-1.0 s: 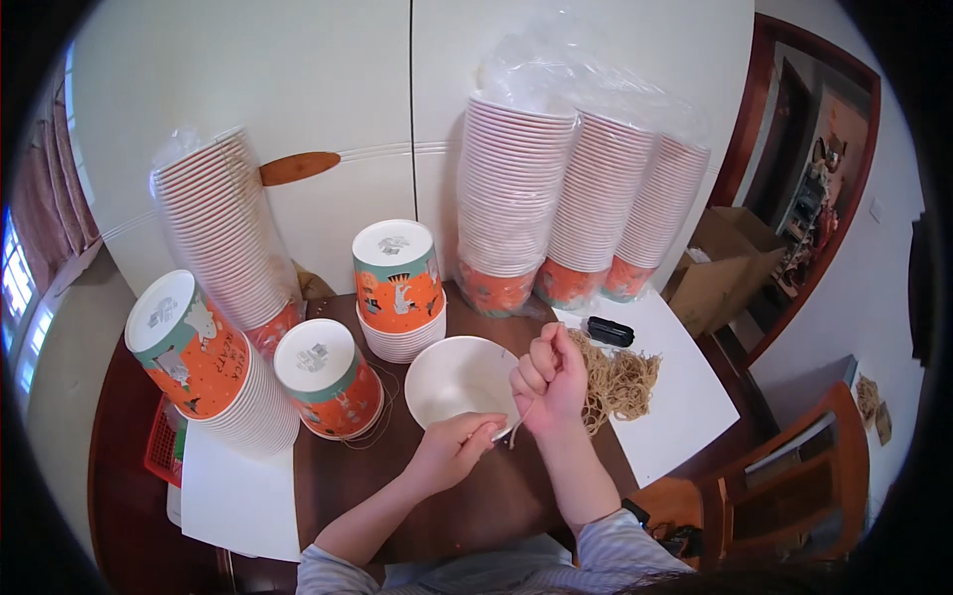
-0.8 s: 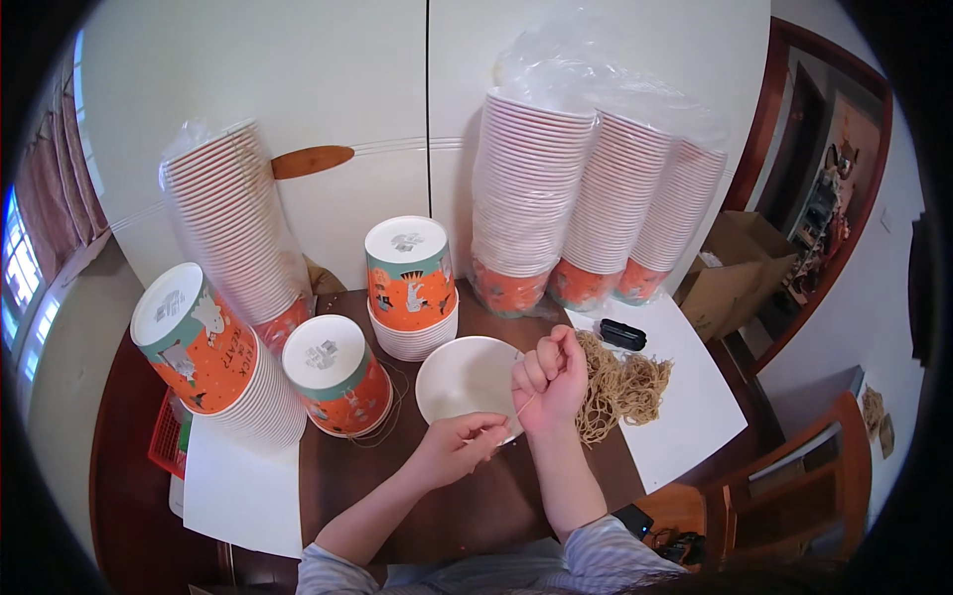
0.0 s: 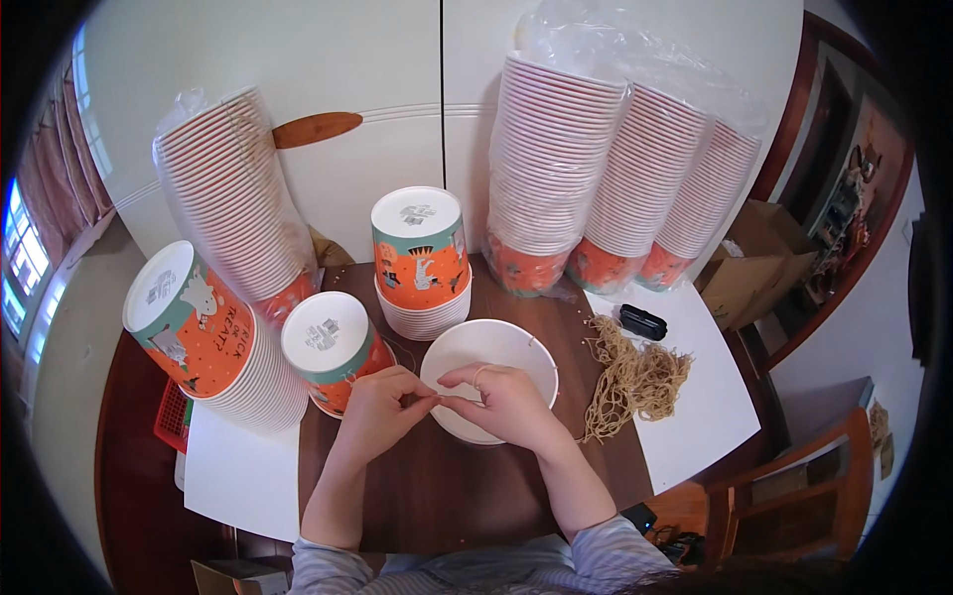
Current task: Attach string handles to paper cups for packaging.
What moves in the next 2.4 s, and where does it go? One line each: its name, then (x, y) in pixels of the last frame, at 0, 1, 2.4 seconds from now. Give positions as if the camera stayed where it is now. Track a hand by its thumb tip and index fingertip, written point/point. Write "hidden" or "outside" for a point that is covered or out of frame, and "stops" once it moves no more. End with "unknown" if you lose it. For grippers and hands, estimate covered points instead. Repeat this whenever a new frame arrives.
piece of twine string: (442, 396) (448, 386) (473, 377)
left hand: (433, 401)/(431, 394) (438, 388)/(430, 389) (426, 371)/(417, 371)

